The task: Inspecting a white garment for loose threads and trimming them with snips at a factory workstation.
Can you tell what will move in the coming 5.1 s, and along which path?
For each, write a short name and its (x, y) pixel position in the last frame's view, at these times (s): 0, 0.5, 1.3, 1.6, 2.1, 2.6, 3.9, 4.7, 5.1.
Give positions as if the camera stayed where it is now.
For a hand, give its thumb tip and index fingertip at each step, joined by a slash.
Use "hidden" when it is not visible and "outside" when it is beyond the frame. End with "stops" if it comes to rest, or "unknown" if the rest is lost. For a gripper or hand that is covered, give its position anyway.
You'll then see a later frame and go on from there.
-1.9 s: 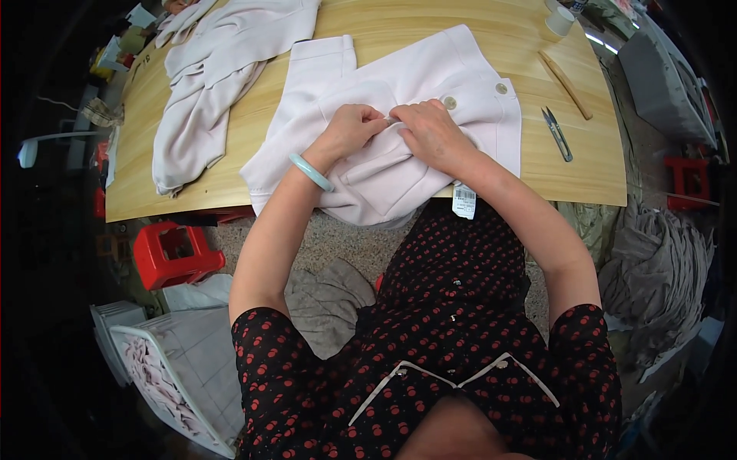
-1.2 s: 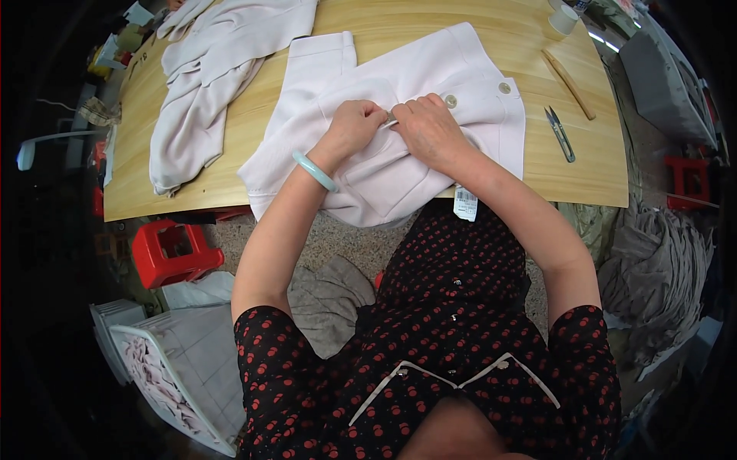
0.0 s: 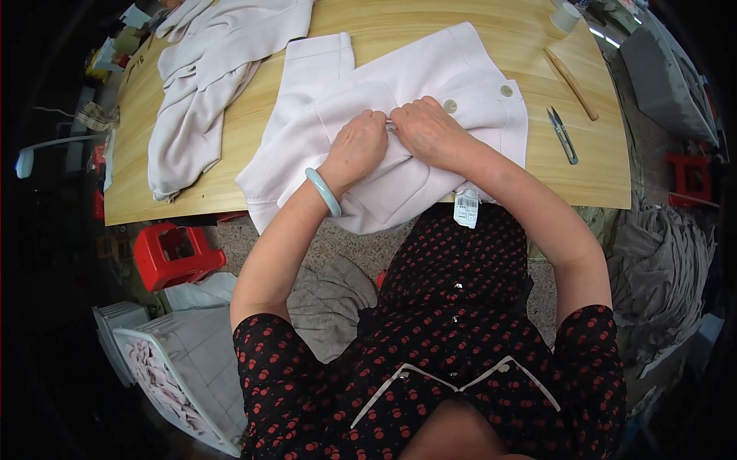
left hand: (378, 130)/(378, 129) (378, 130)/(376, 130) (378, 132)/(381, 126) (377, 127)/(378, 126) (347, 161)/(336, 145) (319, 193)/(303, 179) (326, 144)/(325, 145) (341, 159)/(333, 148) (333, 146)/(328, 146)
right hand: (401, 128)/(402, 127) (404, 128)/(401, 125) (404, 123)/(401, 122) (401, 125)/(399, 123) (396, 112)/(395, 105) (357, 169)/(356, 156) (363, 162)/(361, 150) (364, 164)/(357, 158) (366, 166)/(360, 163)

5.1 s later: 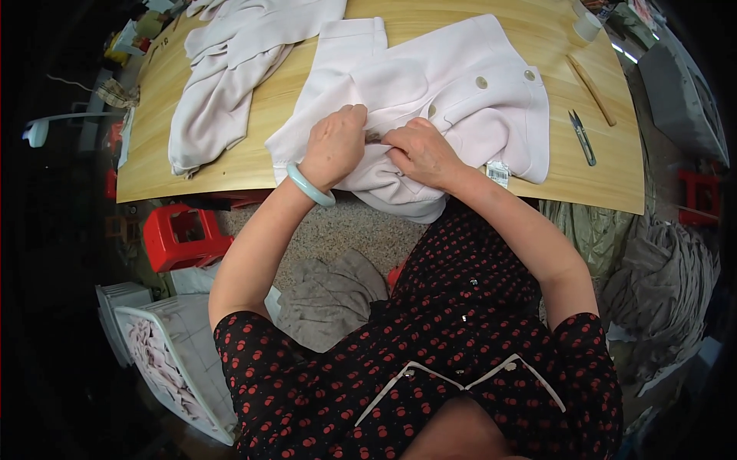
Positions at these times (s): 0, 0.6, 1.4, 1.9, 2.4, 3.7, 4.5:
pale pinkish-white buttoned jacket: (420, 106) (417, 106) (418, 105) (418, 105) (420, 105) (407, 118) (399, 125)
left hand: (363, 131)/(358, 131) (371, 129)/(368, 135) (369, 137)/(365, 136) (370, 145)/(364, 142) (365, 142)/(364, 139) (314, 202)/(326, 201) (304, 202)/(308, 199)
right hand: (394, 153)/(389, 149) (385, 145)/(382, 141) (384, 140)/(386, 135) (387, 140)/(386, 137) (391, 139)/(387, 135) (341, 161)/(344, 146) (341, 197)/(344, 192)

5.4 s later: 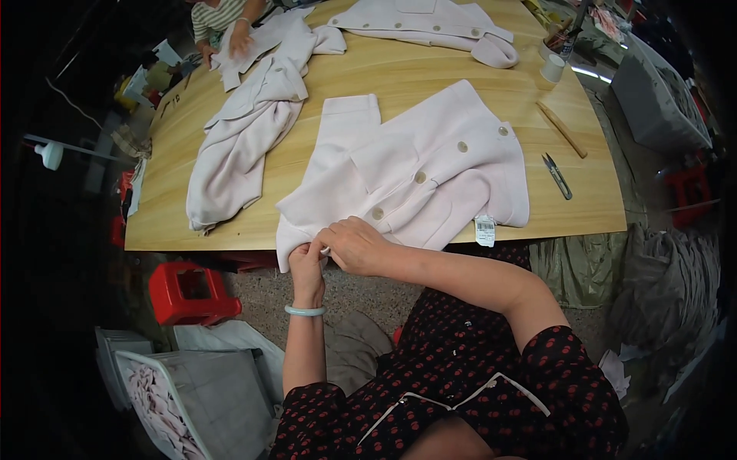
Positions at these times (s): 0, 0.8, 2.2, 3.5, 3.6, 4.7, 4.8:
left hand: (320, 237)/(326, 239) (329, 239)/(336, 236) (333, 254)/(336, 263) (329, 248)/(336, 260) (329, 248)/(336, 260) (303, 245)/(305, 235) (307, 250)/(307, 238)
right hand: (335, 250)/(330, 245) (341, 255)/(339, 247) (343, 250)/(345, 251) (349, 246)/(347, 243) (350, 247)/(347, 243) (363, 267)/(335, 211) (358, 268)/(332, 214)

